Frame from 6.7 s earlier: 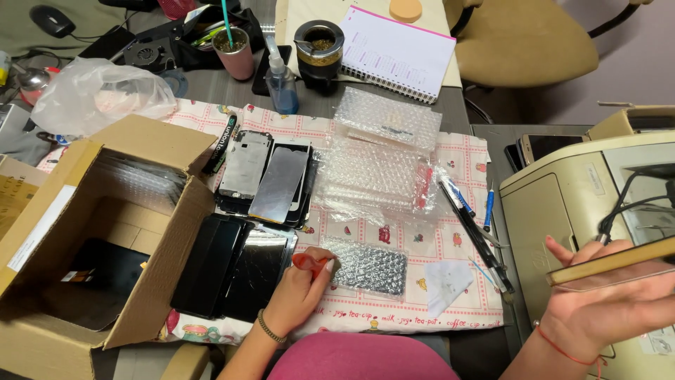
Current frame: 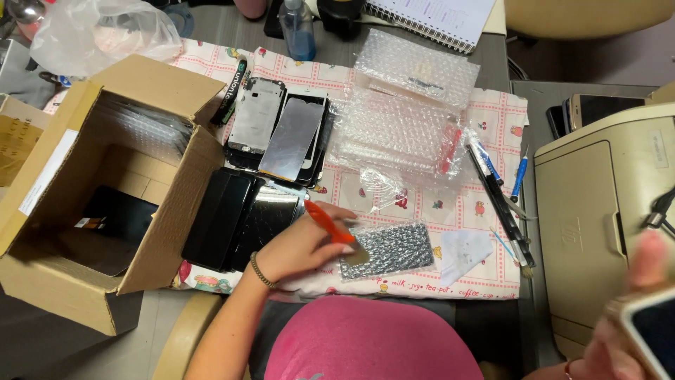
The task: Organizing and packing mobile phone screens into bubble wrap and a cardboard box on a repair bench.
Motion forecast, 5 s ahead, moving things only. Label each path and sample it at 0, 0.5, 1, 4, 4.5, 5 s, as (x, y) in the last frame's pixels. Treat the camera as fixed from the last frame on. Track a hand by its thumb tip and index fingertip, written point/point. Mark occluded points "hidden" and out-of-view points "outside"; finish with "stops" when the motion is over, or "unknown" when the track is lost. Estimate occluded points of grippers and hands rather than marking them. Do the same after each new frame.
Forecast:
smartphone in beige case: hidden (620, 271) (628, 277) (627, 175) (502, 94) (498, 101)
orange-handled paintbrush: (337, 232) (372, 230) (344, 217) (343, 219) (336, 223) (385, 226)
left hand: (350, 248)/(350, 243) (375, 249)/(377, 245) (349, 233)/(334, 233) (354, 242)/(335, 244) (354, 247)/(328, 255) (385, 262)/(376, 252)

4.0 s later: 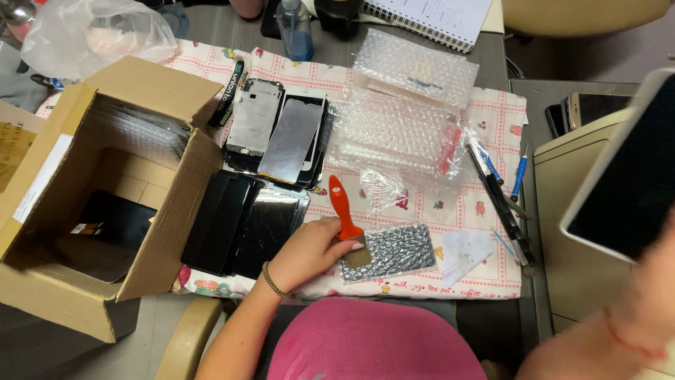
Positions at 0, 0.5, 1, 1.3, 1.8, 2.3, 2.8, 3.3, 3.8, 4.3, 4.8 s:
smartphone in beige case: (631, 174) (501, 93) (500, 101) stops
orange-handled paintbrush: (346, 222) (340, 226) (389, 228) (437, 230) (406, 260) (441, 239) (474, 259) (490, 279) (546, 272) (423, 246) (387, 251)
bubble-wrapped phone screen: (388, 251) (388, 251) (388, 251) (375, 260) (382, 245) (379, 253) (387, 251) (392, 256) (396, 249) (364, 244) (368, 239)
left hand: (358, 245)/(338, 247) (358, 249)/(331, 258) (390, 265)/(381, 255) (363, 260)/(370, 230) (356, 280)/(353, 230) (355, 278)/(351, 228) (355, 277)/(354, 231) (358, 280)/(356, 231) (352, 260)/(356, 243) (341, 265)/(343, 219) (339, 267)/(342, 215)
right hand: (652, 176)/(658, 178) (528, 99)/(526, 91) (448, 184)/(434, 157) (410, 228)/(394, 219) (377, 263)/(376, 255) (401, 239)/(403, 235) (436, 254)/(437, 252) (458, 275)/(459, 278) (496, 246)/(500, 243) (395, 246)/(385, 243) (365, 243)/(352, 249)

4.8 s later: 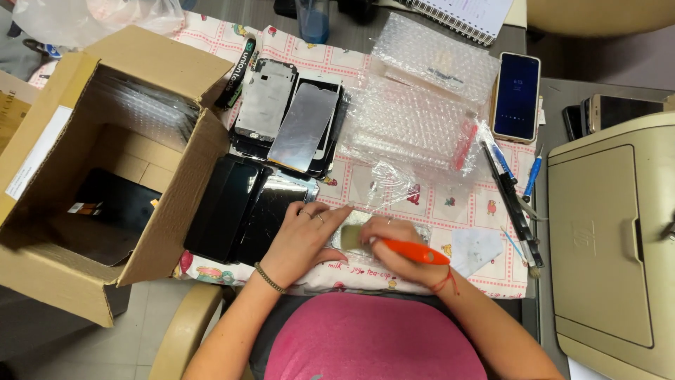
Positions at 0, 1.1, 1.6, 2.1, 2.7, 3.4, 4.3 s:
orange-handled paintbrush: (397, 246) (444, 257) (472, 265) (464, 283) (512, 277) (415, 231) (395, 220)
bubble-wrapped phone screen: (380, 233) (377, 237) (382, 238) (381, 240) (384, 245) (109, 155) (158, 114)
left hand: (345, 259)/(350, 206) (347, 262)/(350, 220) (348, 261)/(350, 220) (350, 259)/(349, 219) (363, 271)/(346, 229) (68, 217)/(76, 195) (100, 109)/(107, 98)
right hand: (374, 236)/(361, 242) (421, 249)/(412, 256) (449, 252)/(436, 257) (451, 266)/(436, 269) (463, 269)/(472, 243) (410, 246)/(416, 229) (397, 235)/(404, 226)

